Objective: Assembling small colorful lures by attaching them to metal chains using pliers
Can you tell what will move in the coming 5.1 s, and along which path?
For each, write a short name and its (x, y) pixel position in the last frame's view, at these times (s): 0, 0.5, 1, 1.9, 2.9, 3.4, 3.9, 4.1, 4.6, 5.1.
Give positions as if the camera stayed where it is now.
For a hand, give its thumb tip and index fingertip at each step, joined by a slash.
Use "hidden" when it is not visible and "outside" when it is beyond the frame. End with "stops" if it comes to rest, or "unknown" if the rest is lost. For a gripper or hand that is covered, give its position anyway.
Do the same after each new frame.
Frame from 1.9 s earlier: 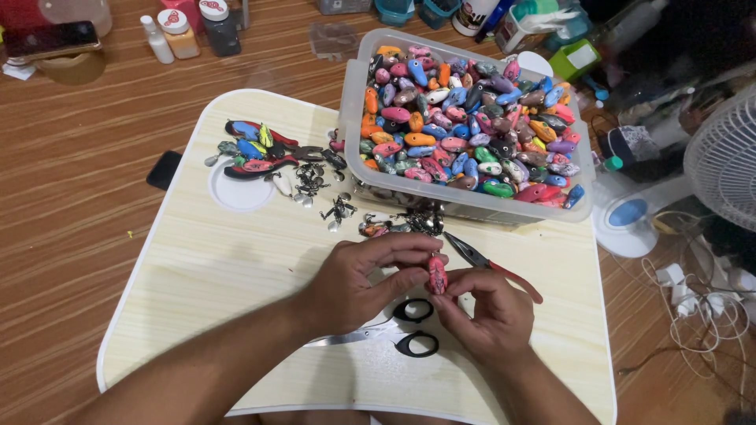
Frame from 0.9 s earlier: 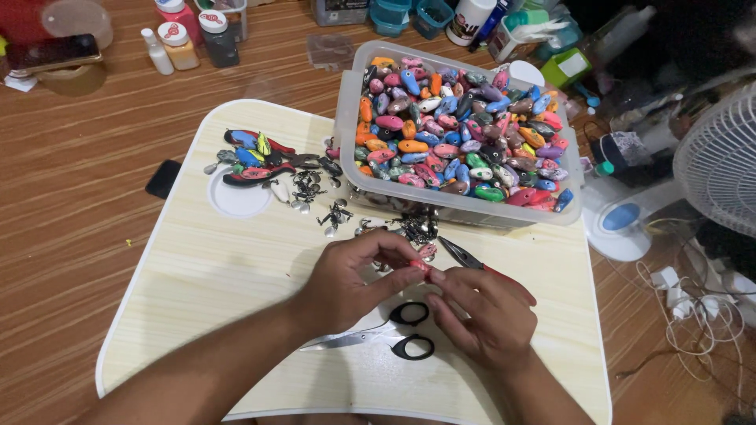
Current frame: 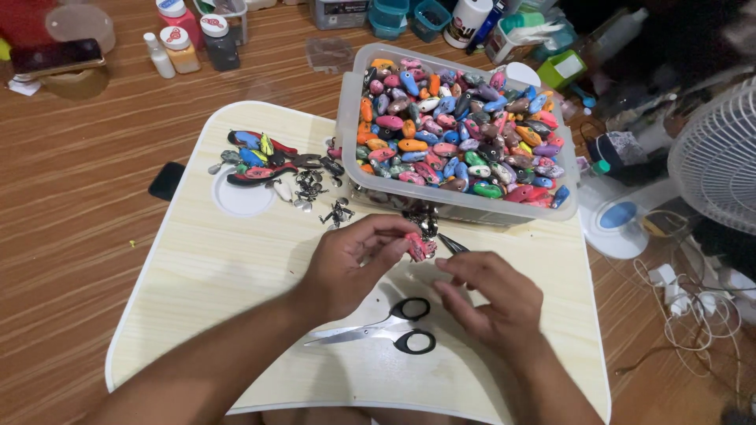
pink patterned lure: (417, 246) (416, 270) (425, 296) (421, 299) (421, 306) (421, 274) (435, 277) (440, 273) (441, 254) (443, 257)
red-handled needle-nose pliers: (457, 248) (478, 282) (491, 335) (491, 330) (491, 326) (492, 285) (488, 290) (503, 294) (542, 304) (542, 304)
left hand: (402, 251)/(415, 232) (426, 299)/(426, 248) (426, 329)/(438, 284) (426, 329)/(440, 289) (426, 334)/(435, 300) (423, 294)/(431, 265) (431, 301)/(435, 264) (438, 291)/(443, 260) (422, 270)/(428, 251) (428, 282)/(445, 245)
right hand: (438, 286)/(440, 264) (496, 307)/(498, 272) (505, 339)/(497, 330) (502, 337)/(495, 322) (496, 327)/(499, 325) (484, 299)/(492, 270) (471, 290)/(475, 255) (443, 285)/(443, 258) (445, 269)/(444, 246) (444, 273)/(443, 250)

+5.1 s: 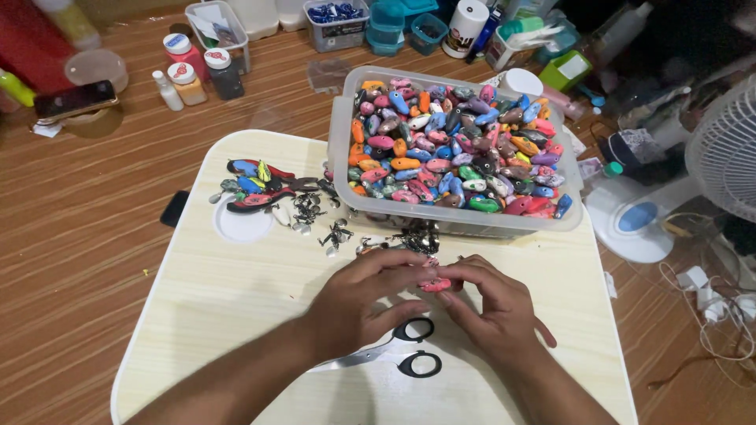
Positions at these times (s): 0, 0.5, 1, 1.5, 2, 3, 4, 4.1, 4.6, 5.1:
red-handled needle-nose pliers: (543, 331) (543, 331) (543, 331) (543, 331) (543, 331) (543, 331) (543, 331) (543, 331) (543, 331) (501, 302)
left hand: (420, 311)/(433, 274) (422, 313)/(433, 271) (408, 286)/(432, 263) (417, 298)/(422, 282) (419, 303)/(419, 281) (420, 309)/(418, 288) (405, 298)/(415, 275) (406, 296)/(416, 273) (407, 294)/(424, 276) (425, 326)/(427, 276)
right hand: (438, 300)/(435, 277) (441, 299)/(438, 277) (454, 294)/(439, 272) (453, 287)/(440, 276) (444, 298)/(439, 275) (433, 313)/(440, 299) (427, 313)/(443, 300) (428, 314)/(445, 298) (423, 319)/(441, 308) (508, 342)/(517, 306)

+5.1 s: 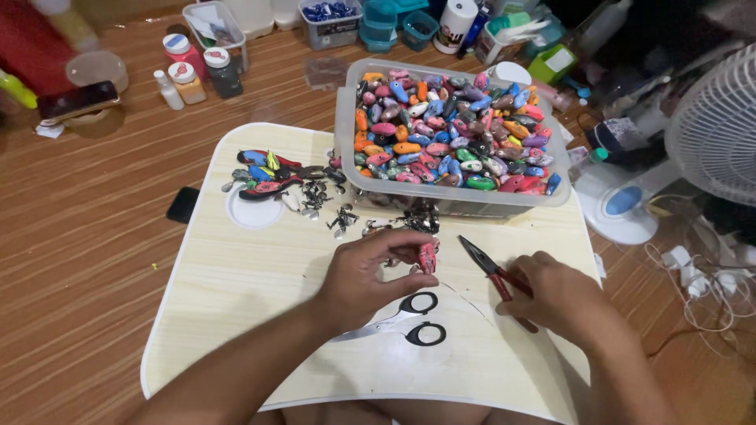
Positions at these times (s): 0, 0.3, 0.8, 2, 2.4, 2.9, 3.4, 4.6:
pink patterned lure: (426, 257) (433, 277) (434, 300) (425, 304) (413, 269) (421, 262) (427, 265) (425, 257)
red-handled needle-nose pliers: (496, 273) (514, 271) (500, 325) (490, 317) (482, 298) (488, 262) (513, 271) (513, 271)
left hand: (430, 288)/(431, 243) (433, 301)/(443, 265) (434, 325)/(442, 301) (436, 322)/(432, 302) (423, 291)/(422, 266) (419, 274)/(425, 242) (427, 282)/(429, 256) (418, 267)/(427, 242)
right hand: (503, 310)/(511, 278) (520, 289)/(527, 291) (513, 341)/(503, 322) (500, 319)/(504, 310) (491, 312)/(489, 290) (488, 278)/(492, 249) (440, 277)/(437, 254) (438, 276)/(440, 254)

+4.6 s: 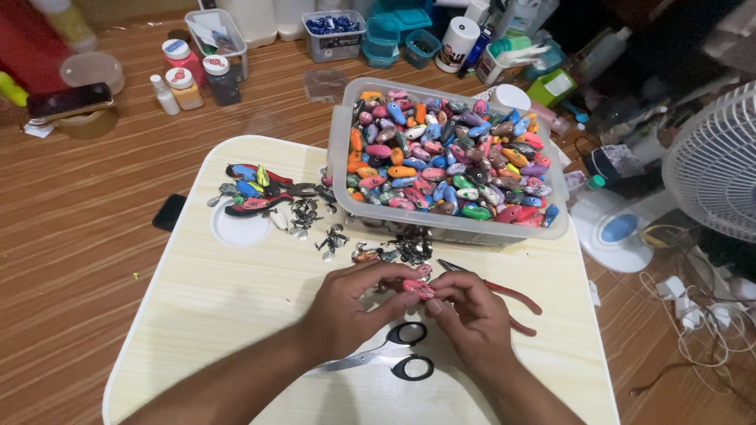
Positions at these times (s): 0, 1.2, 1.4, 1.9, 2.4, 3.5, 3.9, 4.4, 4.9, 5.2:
pink patterned lure: (418, 289) (413, 287) (412, 285) (412, 280) (417, 281) hidden hidden (254, 196) stops
black-handled scissors: (380, 353) (380, 353) (380, 353) (380, 353) (380, 353) (380, 353) (380, 353) (380, 353) (387, 357) (404, 345)
green lure: (332, 298) (332, 298) (332, 298) (332, 298) (332, 298) (332, 298) (332, 298) (331, 300) (326, 287) (326, 275)
left hand: (410, 302)/(420, 276) (415, 303)/(418, 287) (413, 303)/(416, 284) (411, 300)/(411, 278) (408, 301)/(412, 279) (259, 183)/(252, 181) (316, 222)/(320, 219) (333, 318)/(333, 299) (329, 310)/(332, 293) (334, 303)/(336, 280)
right hand: (432, 308)/(435, 285) (425, 311)/(424, 284) (428, 311)/(429, 295) (424, 312)/(425, 279) (421, 316)/(426, 273) (437, 270)/(443, 246) (425, 325)/(424, 309) (424, 366)/(422, 343) (427, 381)/(423, 361) (428, 381)/(432, 357)

